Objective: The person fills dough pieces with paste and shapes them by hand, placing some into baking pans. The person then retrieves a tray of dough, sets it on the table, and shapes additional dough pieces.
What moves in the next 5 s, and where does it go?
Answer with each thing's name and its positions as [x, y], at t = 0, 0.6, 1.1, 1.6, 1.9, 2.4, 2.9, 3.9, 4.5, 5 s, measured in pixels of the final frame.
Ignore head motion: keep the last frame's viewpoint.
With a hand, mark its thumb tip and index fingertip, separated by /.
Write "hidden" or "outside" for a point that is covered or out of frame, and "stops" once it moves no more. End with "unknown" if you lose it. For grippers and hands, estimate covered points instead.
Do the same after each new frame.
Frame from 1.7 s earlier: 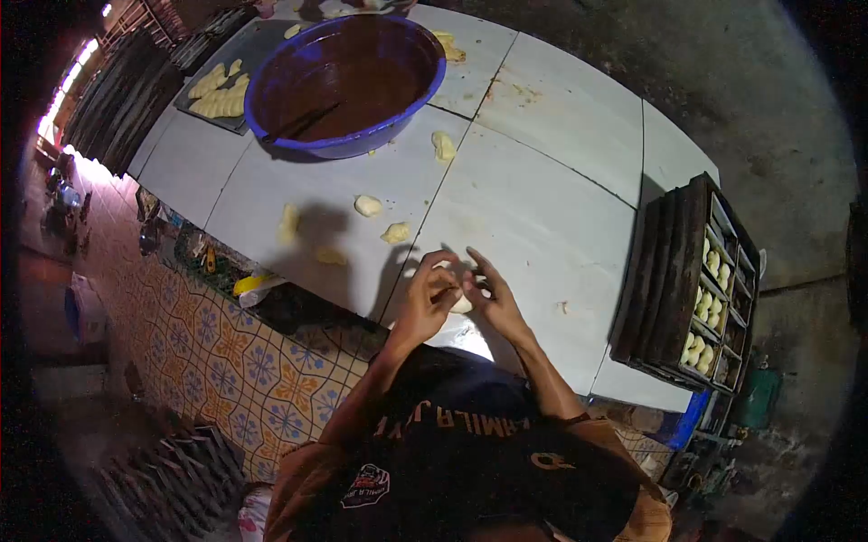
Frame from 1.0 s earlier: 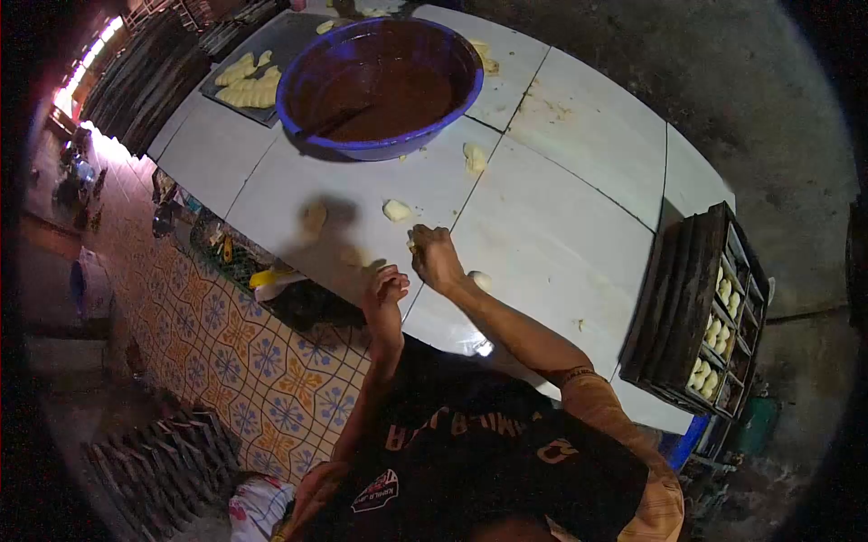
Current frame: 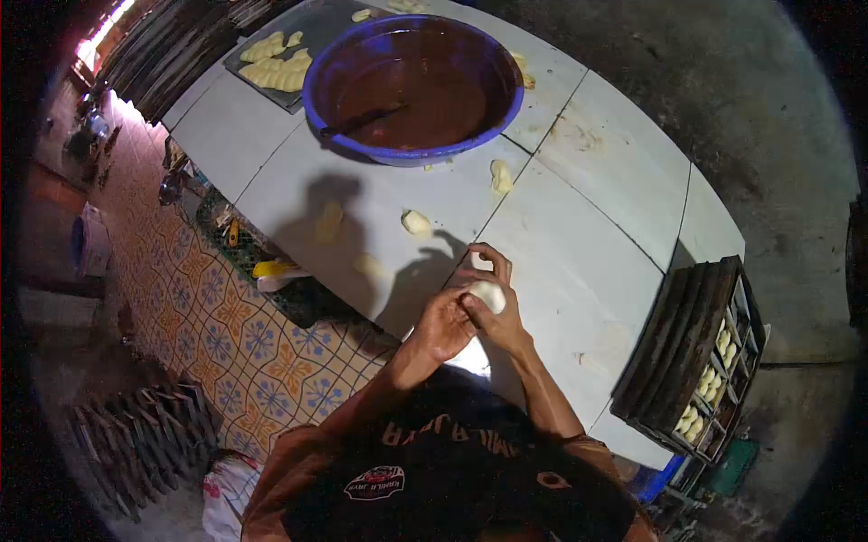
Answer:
pale dough piece: [480, 260] [480, 260] [480, 260] [480, 260] [480, 260] [480, 260] [514, 282] hidden hidden hidden
pale dough piece: [486, 295] [445, 136] [506, 244] [519, 310] [526, 319] [498, 348] [509, 294] hidden hidden hidden
pale dough piece: [368, 266] [368, 266] [368, 266] [368, 266] [368, 266] [368, 266] [368, 266] [550, 298] [549, 313] [560, 263]
left hand: [452, 277]/[480, 272] [462, 93]/[446, 128] [496, 257]/[498, 235] [502, 308]/[513, 285] [507, 316]/[514, 309] [492, 339]/[495, 311] [390, 256]/[370, 240] [530, 265]/[547, 266] [529, 308]/[529, 290] [469, 202]/[552, 230]
right hand: [463, 299]/[470, 257] [524, 267]/[536, 238] [509, 255]/[506, 245] [520, 313]/[521, 306] [525, 306]/[523, 299] [495, 329]/[494, 300] [502, 297]/[510, 280] [746, 301]/[765, 287] [540, 308]/[544, 287] [551, 304]/[547, 243]

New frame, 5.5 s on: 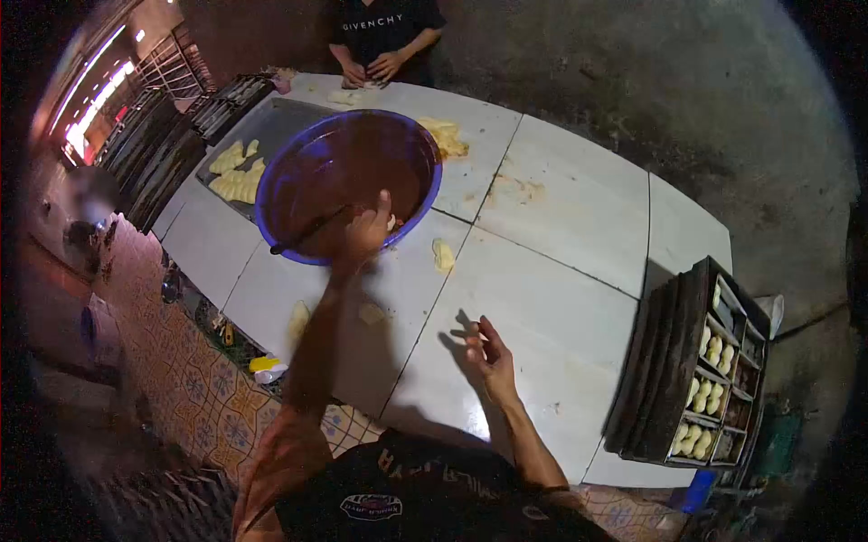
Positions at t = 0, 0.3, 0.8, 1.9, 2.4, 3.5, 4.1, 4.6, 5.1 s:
pale dough piece: [391, 222] [445, 336] [445, 367] [464, 390] [458, 401] [451, 352] stops
pale dough piece: [443, 253] [443, 253] [443, 253] [443, 253] [443, 253] [439, 268] [443, 366] [378, 211] [416, 294]
left hand: [385, 211]/[381, 206] [437, 326]/[442, 319] [437, 373]/[444, 357] [455, 407]/[457, 383] [451, 395]/[452, 390] [400, 355]/[403, 345] [440, 365]/[444, 357] [374, 186]/[379, 199] [399, 268]/[405, 255]
right hand: [467, 344]/[485, 311] [459, 337]/[454, 334] [447, 400]/[449, 390] [463, 399]/[463, 386] [455, 399]/[455, 393] [432, 273]/[434, 260] [451, 356]/[439, 338] [472, 324]/[463, 288] [456, 325]/[451, 310]

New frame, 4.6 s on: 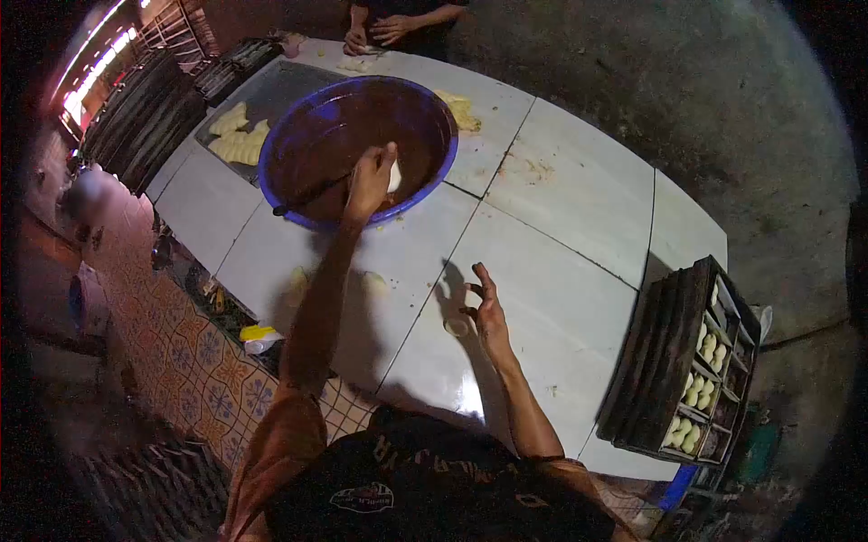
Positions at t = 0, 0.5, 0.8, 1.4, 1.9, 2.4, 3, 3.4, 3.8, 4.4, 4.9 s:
pale dough piece: [457, 325] [457, 325] [457, 325] [457, 325] [457, 325] [457, 325] [454, 307] [454, 324] [729, 303] hidden hidden
pale dough piece: [392, 176] [429, 263] [432, 319] [452, 361] [449, 370] [432, 381] hidden hidden hidden hidden hidden
left hand: [392, 149]/[394, 163] [412, 236]/[417, 223] [435, 321]/[433, 307] [445, 361]/[447, 333] [448, 364]/[446, 354] [448, 364]/[438, 349] [378, 343]/[380, 333] [387, 340]/[386, 336] [411, 347]/[407, 345] [405, 341]/[400, 337] [369, 352]/[370, 345]
right hand: [489, 297]/[477, 261] [465, 299]/[459, 284] [449, 319]/[443, 317] [461, 356]/[458, 346] [462, 351]/[459, 348] [443, 368]/[446, 340] [455, 311]/[458, 304] [458, 331]/[464, 317] [728, 308]/[731, 298] [714, 357]/[716, 340] [418, 367]/[409, 354]

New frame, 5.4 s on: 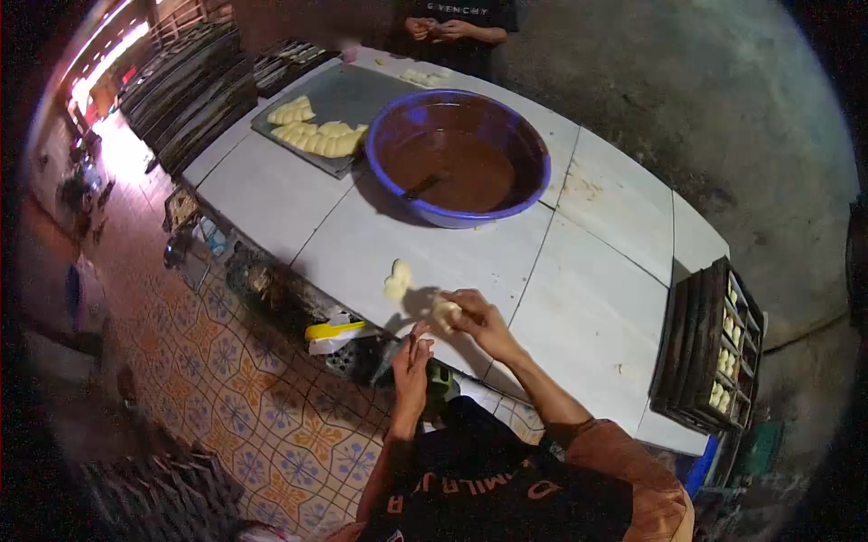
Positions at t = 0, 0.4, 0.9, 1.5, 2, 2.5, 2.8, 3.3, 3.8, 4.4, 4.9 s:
pale dough piece: [446, 313] [513, 296] [514, 170] [536, 260] [523, 320] [553, 325] [540, 337] [503, 305] stops
pale dough piece: [397, 279] [397, 279] [397, 279] [397, 279] [397, 279] [397, 279] [397, 279] [397, 279] [392, 276] [493, 306] [500, 181]
left hand: [423, 336]/[423, 324] [496, 298]/[500, 289] [528, 158]/[525, 170] [547, 220]/[544, 229] [525, 301]/[529, 297] [565, 329]/[566, 317] [555, 320]/[550, 321] [470, 330]/[461, 307] [373, 343]/[374, 341] [476, 298]/[478, 293] [506, 159]/[506, 167]
right hand: [451, 310]/[447, 293] [516, 288]/[510, 261] [593, 267]/[579, 245] [555, 265]/[538, 257] [541, 313]/[543, 304] [571, 316]/[574, 312] [551, 331]/[547, 321] [503, 312]/[503, 296] [391, 290]/[387, 274] [494, 284]/[492, 266] [579, 260]/[561, 232]

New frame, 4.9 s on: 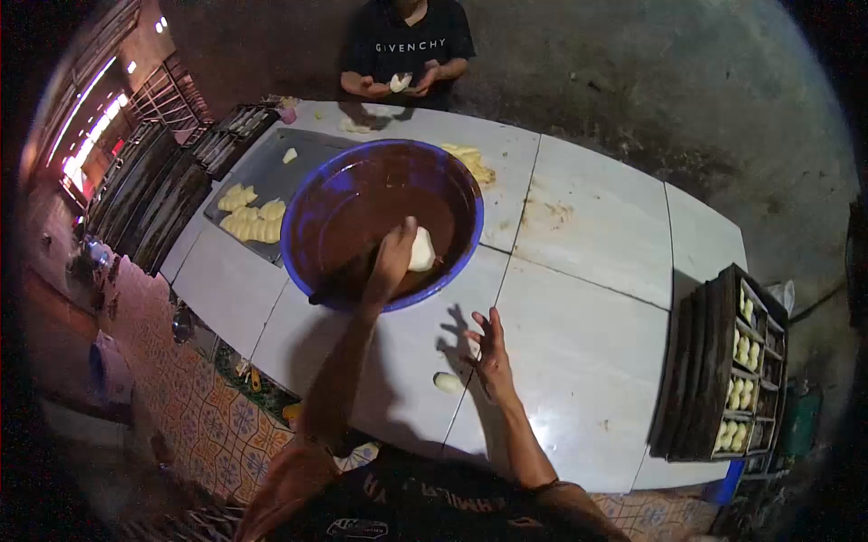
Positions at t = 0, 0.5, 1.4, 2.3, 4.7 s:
pale dough piece: [420, 249] [431, 324] [440, 424] [391, 464] hidden
left hand: [410, 230]/[424, 231] [413, 294]/[432, 301] [418, 434]/[431, 415] [393, 468]/[387, 438] unknown
right hand: [494, 359]/[491, 305] [467, 342]/[458, 326] [449, 435]/[445, 425] [400, 464]/[397, 436] unknown

